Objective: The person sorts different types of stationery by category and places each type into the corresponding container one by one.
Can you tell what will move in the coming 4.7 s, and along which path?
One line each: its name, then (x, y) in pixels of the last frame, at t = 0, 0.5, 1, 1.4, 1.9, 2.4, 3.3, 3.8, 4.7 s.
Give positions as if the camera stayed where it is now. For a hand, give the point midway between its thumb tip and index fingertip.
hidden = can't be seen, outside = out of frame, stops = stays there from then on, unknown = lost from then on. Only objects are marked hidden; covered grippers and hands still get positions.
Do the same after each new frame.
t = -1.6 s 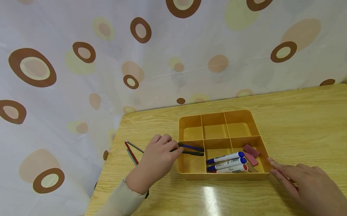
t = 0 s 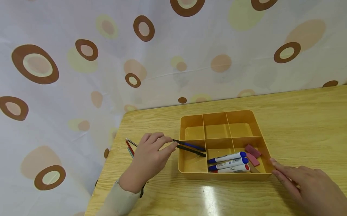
black striped pencil: (134, 144) (134, 144) (134, 144) (144, 148) (144, 147) (148, 141) (165, 125) (179, 122) (188, 124)
left hand: (178, 144) (150, 140) (144, 144) (144, 144) (144, 144) (147, 140) (160, 126) (173, 123) (184, 122)

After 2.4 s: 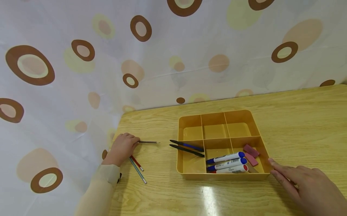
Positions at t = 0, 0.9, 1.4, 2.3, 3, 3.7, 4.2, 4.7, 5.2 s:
black striped pencil: (145, 142) (162, 125) (177, 122) (186, 124) (186, 125) (186, 134) stops
left hand: (145, 141) (158, 127) (171, 124) (182, 122) (182, 120) (170, 120) (156, 126) (139, 135) (132, 150)

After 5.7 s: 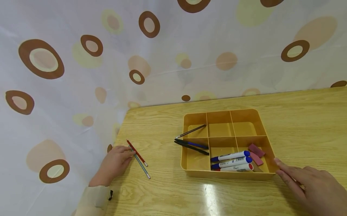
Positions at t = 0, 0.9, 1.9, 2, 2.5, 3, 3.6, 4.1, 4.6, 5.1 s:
light blue pencil: (140, 163) (142, 165) (145, 144) (147, 140) (157, 129) (174, 124) (184, 124) (188, 124) (188, 127) (188, 131)
left hand: (139, 153) (140, 158) (139, 145) (140, 142) (148, 131) (164, 126) (174, 124) (181, 123) (183, 122) (175, 120)

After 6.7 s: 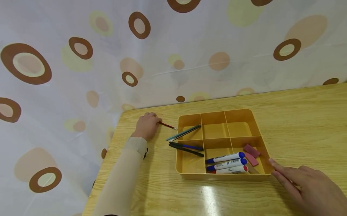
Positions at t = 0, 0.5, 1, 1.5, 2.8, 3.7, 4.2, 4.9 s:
red pencil: (165, 125) (164, 127) (161, 124) (158, 126) (176, 123) (184, 128) (182, 132) (182, 132)
left hand: (166, 121) (162, 127) (158, 127) (155, 128) (170, 126) (182, 123) (176, 122) (157, 128)

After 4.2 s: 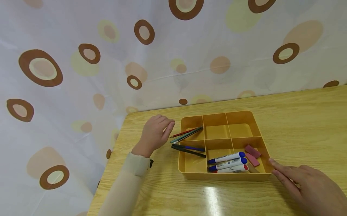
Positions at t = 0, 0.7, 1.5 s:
left hand: (179, 123) (160, 128) (177, 159)

